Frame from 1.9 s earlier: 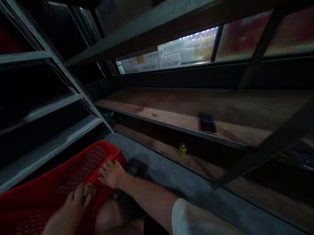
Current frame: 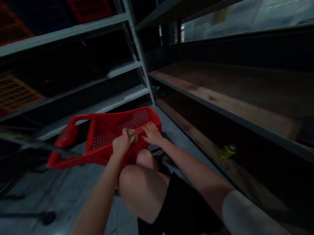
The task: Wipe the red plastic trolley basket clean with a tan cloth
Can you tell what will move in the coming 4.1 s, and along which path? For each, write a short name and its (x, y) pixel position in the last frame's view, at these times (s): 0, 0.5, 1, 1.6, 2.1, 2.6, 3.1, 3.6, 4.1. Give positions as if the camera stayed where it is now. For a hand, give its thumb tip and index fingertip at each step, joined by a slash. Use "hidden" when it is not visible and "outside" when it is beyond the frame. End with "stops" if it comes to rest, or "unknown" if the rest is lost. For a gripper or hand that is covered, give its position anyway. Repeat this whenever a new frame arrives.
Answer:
red plastic shopping trolley: (110, 134) (120, 128) (118, 124) (119, 125) (117, 127) (107, 132) (107, 131) (110, 129) (116, 123)
tan cloth: (133, 135) (131, 133) (122, 132) (123, 132) (149, 120) (138, 137) (145, 129) (140, 128) (132, 122)
left hand: (133, 136)/(127, 133) (117, 140)/(111, 142) (116, 133)/(111, 137) (118, 132)/(115, 135) (114, 135)/(105, 140) (132, 135)/(130, 140) (130, 135)/(130, 136) (107, 142)/(104, 144) (110, 133)/(111, 133)
right hand: (142, 137)/(141, 129) (134, 134)/(133, 132) (123, 132)/(118, 130) (121, 132)/(117, 131) (150, 120)/(147, 120) (140, 138)/(136, 136) (150, 127)/(145, 126) (138, 129)/(134, 129) (139, 124)/(136, 121)

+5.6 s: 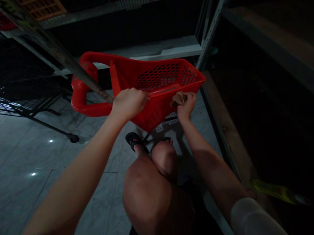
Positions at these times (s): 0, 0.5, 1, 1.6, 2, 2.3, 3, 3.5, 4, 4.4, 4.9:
red plastic shopping trolley: (142, 85) (144, 83) (144, 83) (146, 83) (144, 84) (146, 84) (143, 84) (140, 85) (138, 85) (135, 85) (135, 80)
tan cloth: (179, 99) (168, 100) (142, 114) (150, 120) (143, 117) (142, 108) (158, 107) (173, 90) (177, 95) (175, 109) (171, 99)
left hand: (146, 97)/(146, 98) (144, 95)/(145, 94) (138, 94)/(143, 93) (141, 93)/(146, 93) (140, 93)/(145, 93) (141, 93)/(144, 92) (136, 93)/(141, 89) (133, 92)/(137, 88) (130, 93)/(133, 89) (129, 93)/(132, 90) (161, 89)/(165, 88)
right hand: (159, 109)/(153, 96) (174, 103)/(171, 97) (150, 115)/(146, 116) (154, 119)/(151, 120) (149, 118)/(146, 119) (149, 108)/(145, 106) (167, 106)/(162, 106) (182, 95)/(177, 91) (187, 99)/(181, 94) (179, 113)/(176, 110) (172, 101)/(172, 99)

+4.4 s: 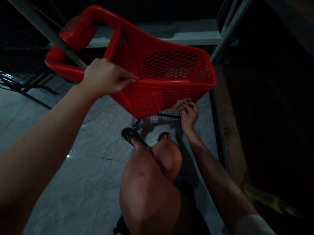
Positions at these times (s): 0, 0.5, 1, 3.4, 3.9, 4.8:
red plastic shopping trolley: (140, 70) (140, 64) (140, 67) (136, 73) (140, 74) (140, 69)
tan cloth: (181, 104) (178, 93) (177, 104) (173, 111) (167, 112) (155, 114)
left hand: (131, 79)/(136, 77) (169, 80)/(173, 79) (169, 85)/(172, 84) (177, 89)/(180, 88) (143, 90)/(148, 86) (155, 85)/(159, 81)
right hand: (184, 110)/(180, 106) (179, 95)/(179, 93) (180, 107)/(179, 105) (170, 110)/(169, 109) unknown

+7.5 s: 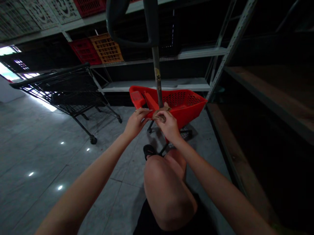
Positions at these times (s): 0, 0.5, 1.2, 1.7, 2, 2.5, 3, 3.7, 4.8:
red plastic shopping trolley: (169, 106) (168, 105) (175, 101) (178, 100) (178, 100) (176, 102) (175, 104) (172, 104) (169, 107)
tan cloth: (162, 112) (173, 128) (175, 126) (179, 111) (181, 115) (185, 109) (178, 139) (178, 135) (194, 127)
left hand: (149, 118)/(152, 112) (159, 116)/(159, 111) (166, 111)/(164, 107) (165, 111)/(163, 108) (166, 112)/(164, 108) (167, 115)/(166, 112) (165, 115)/(164, 113) (174, 120)/(175, 113) (186, 123)/(185, 113)
right hand: (160, 118)/(158, 115) (173, 133)/(173, 130) (175, 130)/(174, 124) (179, 118)/(178, 110) (179, 118)/(179, 113) (185, 112)/(185, 109) (176, 139)/(177, 138) (177, 136)/(178, 133) (196, 124)/(198, 122)

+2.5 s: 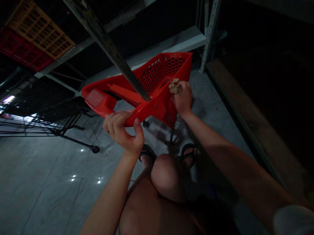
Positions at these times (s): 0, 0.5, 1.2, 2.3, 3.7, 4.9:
red plastic shopping trolley: (145, 90) (145, 94) (135, 99) (133, 106) (121, 119) (134, 112)
tan cloth: (175, 87) (177, 126) (175, 125) (192, 116) (170, 116) (101, 114)
left hand: (137, 120)/(133, 115) (133, 122)/(130, 117) (149, 126)/(147, 113) (171, 126)/(165, 107) (169, 135)/(153, 100) (105, 116)/(108, 104)
right hand: (176, 91)/(175, 87) (175, 128)/(176, 126) (174, 127)/(174, 124) (193, 110)/(196, 105) (166, 130)/(165, 104) (160, 101)/(153, 104)

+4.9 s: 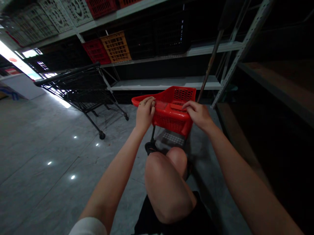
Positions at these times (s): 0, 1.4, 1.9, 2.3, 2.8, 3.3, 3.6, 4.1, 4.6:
red plastic shopping trolley: (169, 110) (172, 109) (173, 108) (175, 108) (177, 108) (177, 110) (191, 108) (194, 109) (195, 110)
tan cloth: (153, 103) (146, 100) (173, 109) (146, 100) (186, 101) (165, 104) (190, 109) (192, 110) (177, 112)
left hand: (155, 105)/(159, 100) (149, 114)/(154, 105) (173, 122)/(184, 118) (143, 106)/(147, 97) (185, 102)/(189, 103) (164, 103)/(167, 104) (187, 113)/(190, 106) (203, 121)/(213, 114) (177, 117)/(183, 109)
right hand: (188, 108)/(183, 109) (199, 109)/(197, 114) (204, 100)/(202, 108) unknown

